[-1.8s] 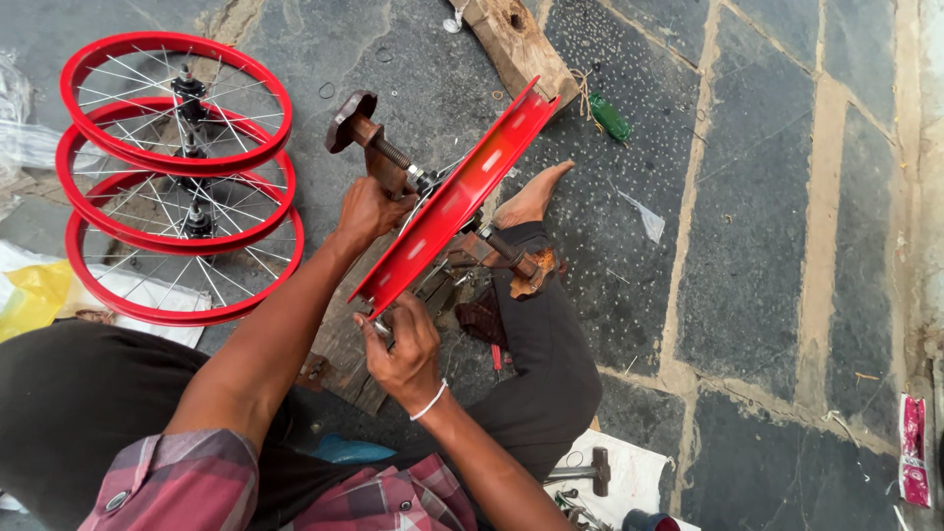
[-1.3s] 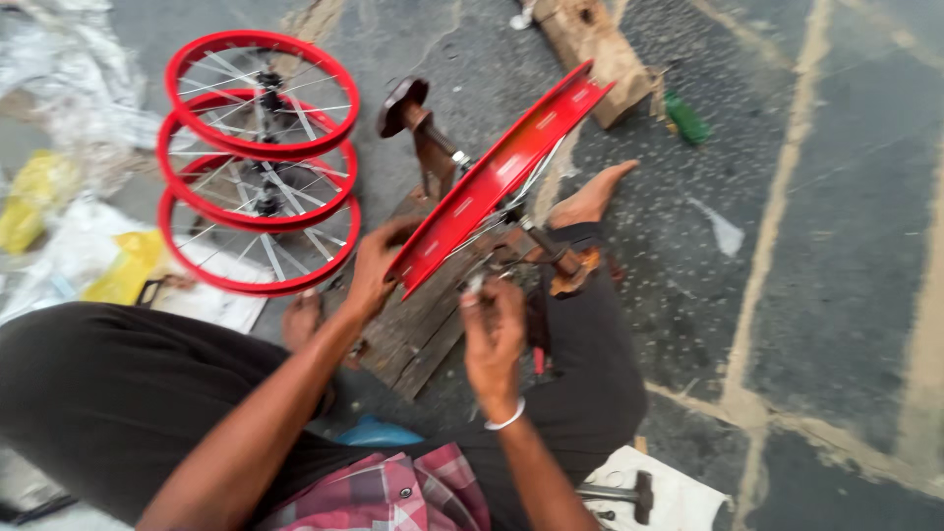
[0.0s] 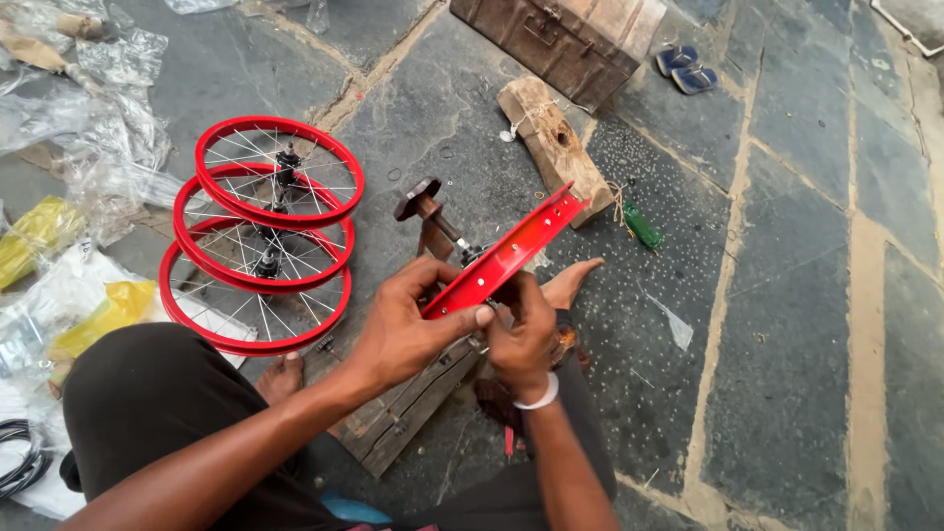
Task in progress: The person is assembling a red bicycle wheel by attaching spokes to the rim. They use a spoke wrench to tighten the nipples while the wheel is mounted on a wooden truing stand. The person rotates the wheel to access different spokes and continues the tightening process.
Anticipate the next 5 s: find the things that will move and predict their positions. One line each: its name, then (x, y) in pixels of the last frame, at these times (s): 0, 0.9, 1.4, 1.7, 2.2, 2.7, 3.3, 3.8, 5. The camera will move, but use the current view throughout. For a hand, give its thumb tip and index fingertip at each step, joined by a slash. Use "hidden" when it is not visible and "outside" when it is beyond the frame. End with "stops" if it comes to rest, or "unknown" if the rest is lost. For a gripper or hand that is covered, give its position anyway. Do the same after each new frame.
red spoked bicycle wheel: (499, 260) (517, 263) (509, 264) (506, 262) (505, 257) (506, 267) (513, 258) (519, 260) (484, 255)
small round metal spoke wrench: (481, 338) (497, 333) (504, 304) (498, 305) (495, 300) (494, 309) (508, 325) (499, 327) (478, 422)
left hand: (486, 319)/(472, 283) (497, 319)/(493, 289) (488, 323)/(482, 256) (482, 319)/(478, 274) (476, 318)/(473, 279) (481, 325)/(472, 284) (493, 324)/(497, 289) (499, 316)/(498, 282) (448, 258)/(445, 249)
right hand: (484, 299)/(491, 277) (484, 309)/(500, 295) (493, 295)/(506, 275) (495, 309)/(489, 275) (487, 301)/(500, 279) (491, 305)/(496, 290) (492, 300)/(506, 278) (488, 301)/(519, 286) (468, 432)/(475, 427)

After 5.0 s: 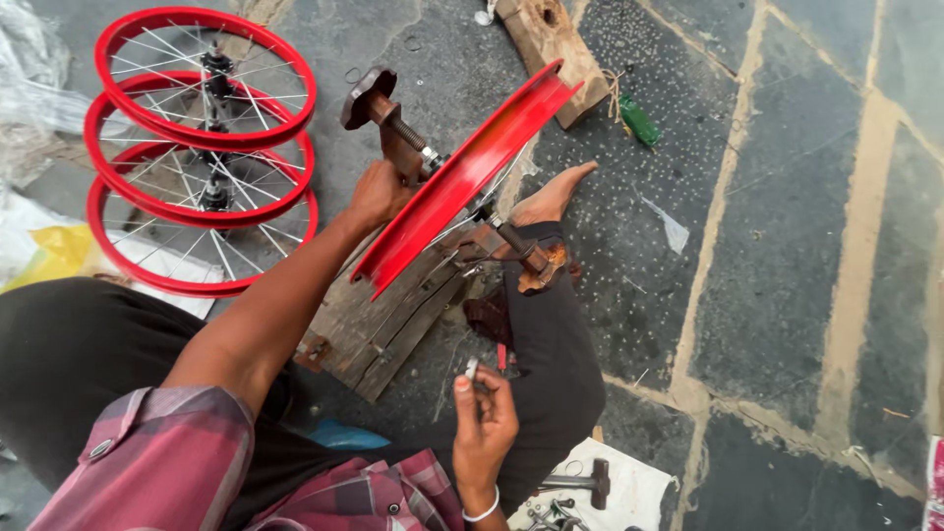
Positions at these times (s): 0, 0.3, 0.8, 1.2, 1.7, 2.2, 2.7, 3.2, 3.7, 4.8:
red spoked bicycle wheel: (465, 180) (471, 187) (473, 189) (467, 187) (468, 187) (466, 184) (467, 187) (468, 181) (486, 173) (493, 198)
small round metal spoke wrench: (472, 369) (435, 350) (383, 327) (385, 310) (374, 307) (404, 309) (380, 305) (379, 326) (472, 287) (483, 265)
left hand: (425, 187)/(420, 176) (427, 187)/(420, 183) (427, 188)/(417, 186) (430, 189)/(415, 188) (430, 188)/(415, 185) (426, 187)/(415, 185) (426, 186)/(414, 183) (425, 185)/(415, 181) (389, 256)/(395, 244) (473, 278)/(458, 215)
right hand: (462, 381)/(469, 373) (424, 364)/(432, 356) (371, 339)/(380, 326) (360, 316)/(383, 306) (357, 296)/(378, 296) (365, 294)/(398, 308) (364, 294)/(377, 286) (353, 308)/(382, 321) (464, 299)/(474, 289) (469, 264)/(485, 222)

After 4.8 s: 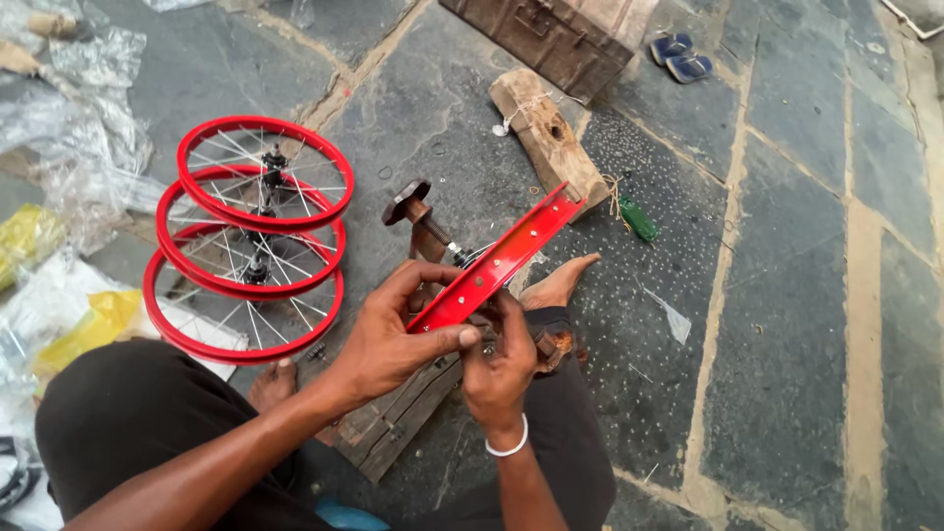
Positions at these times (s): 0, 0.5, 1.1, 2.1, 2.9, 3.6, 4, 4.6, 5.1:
red spoked bicycle wheel: (494, 265) (499, 258) (511, 267) (500, 263) (506, 259) (513, 261) (513, 257) (525, 242) (480, 249)
small round metal spoke wrench: (482, 324) hidden hidden (498, 312) (492, 303) (573, 289) (576, 286) (574, 278) (569, 359)
left hand: (473, 332)/(463, 278) (476, 331)/(476, 296) (489, 326)/(489, 287) (485, 327)/(481, 289) (468, 298)/(465, 298) (462, 307)/(435, 335) (457, 310)/(429, 338) (489, 270)/(494, 241) (285, 293)/(320, 309)
right hand: (470, 323)/(487, 287) (479, 318)/(490, 294) (468, 319)/(494, 300) (492, 310)/(506, 277) (490, 300)/(497, 285) (565, 293)/(563, 292) (568, 294)/(566, 296) (566, 283)/(564, 286) (551, 370)/(565, 357)

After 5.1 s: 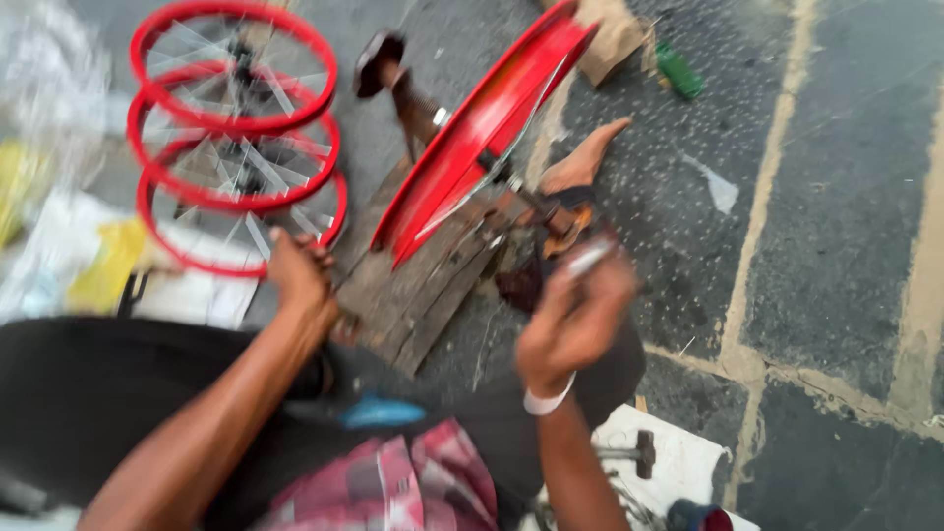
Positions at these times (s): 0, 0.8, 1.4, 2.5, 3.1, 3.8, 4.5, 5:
red spoked bicycle wheel: (484, 136) (477, 136) (476, 138) (478, 128) (464, 144) (486, 164) (497, 153) (507, 157)
small round metal spoke wrench: (587, 258) (462, 217) (461, 219) (468, 219) (459, 221) (454, 237) hidden hidden
left hand: (274, 221)/(318, 231) (356, 251)/(370, 262) (385, 266)/(379, 262) (461, 196)/(419, 110) (400, 275)/(377, 259) (434, 273)/(418, 197) (476, 250)/(446, 190) (484, 254)/(468, 179)
right hand: (564, 274)/(581, 257) (457, 233)/(463, 218) (456, 233)/(461, 218) (458, 238)/(461, 217) (453, 235)/(458, 221) (445, 241)/(469, 206) (485, 223)/(450, 169) (454, 245)/(485, 205)

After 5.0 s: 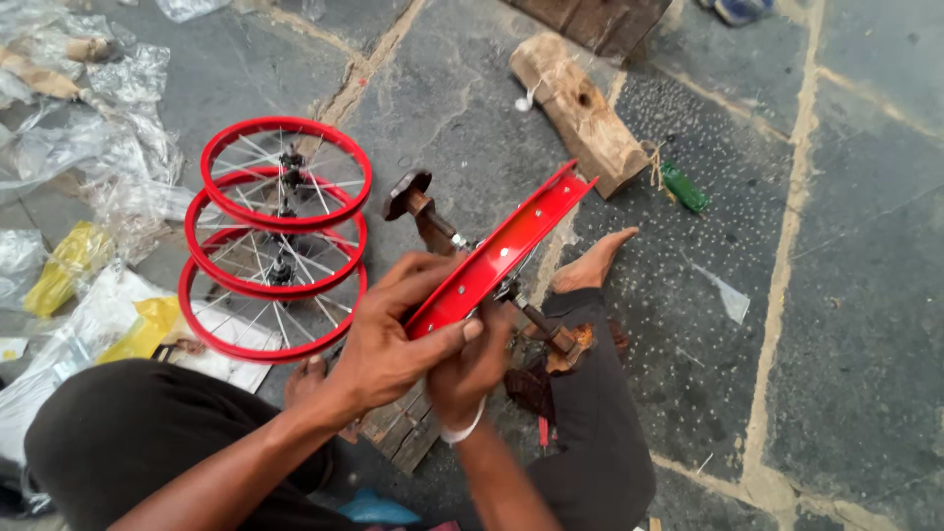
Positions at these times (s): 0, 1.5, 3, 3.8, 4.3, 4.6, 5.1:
small round metal spoke wrench: hidden (483, 308) (471, 321) (471, 314) (468, 307) (493, 284) (479, 315)
left hand: (472, 334)/(464, 270) (434, 293)/(439, 287) (460, 298)/(444, 320) (458, 291)/(451, 305) (446, 292)/(427, 305) (440, 283)/(444, 265) (461, 293)/(451, 289)
right hand: (448, 324)/(480, 291) (477, 312)/(483, 292) (462, 310)/(475, 287) (458, 310)/(476, 275) (468, 311)/(478, 291) (489, 296)/(510, 272) (465, 310)/(496, 283)

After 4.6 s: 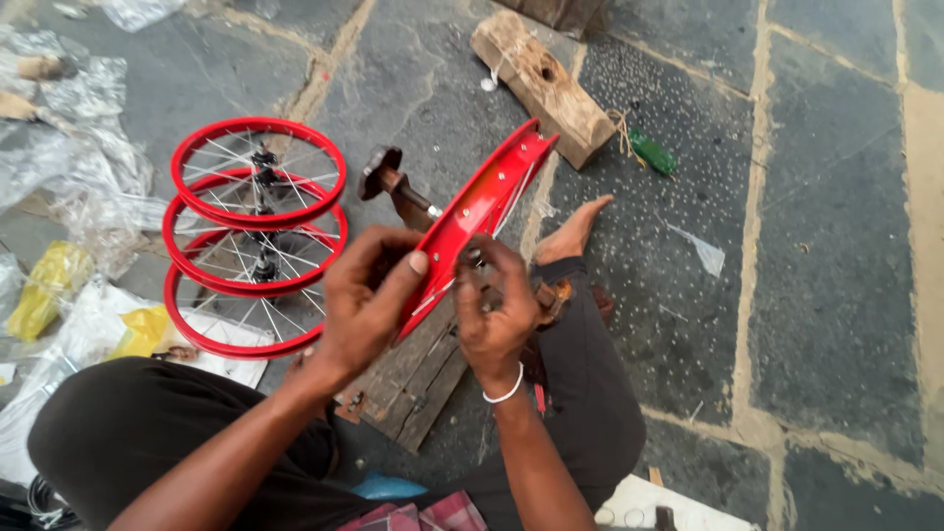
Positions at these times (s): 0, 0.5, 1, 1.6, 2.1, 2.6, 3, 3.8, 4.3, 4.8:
red spoked bicycle wheel: (475, 229) (485, 229) (492, 221) (500, 224) (475, 227) (482, 211) (481, 197) (479, 215) stops
small round metal spoke wrench: (474, 261) (462, 293) hidden hidden hidden hidden (549, 296) (462, 291) (450, 340) (449, 375)
left hand: (419, 263)/(422, 247) (440, 270)/(431, 268) (448, 266)/(443, 287) (461, 265)/(436, 290) (453, 235)/(440, 252) (468, 198)/(461, 170) (340, 279)/(364, 277) (203, 502)/(224, 503) (332, 267)/(340, 277) (442, 232)/(440, 221)
right hand: (470, 272)/(488, 248) (449, 289)/(476, 260) (455, 270)/(460, 249) (497, 255)/(501, 250) (472, 247)/(474, 231) (497, 220)/(499, 211) (545, 316)/(546, 300) (458, 307)/(463, 290) (442, 348)/(451, 335) (441, 385)/(449, 374)

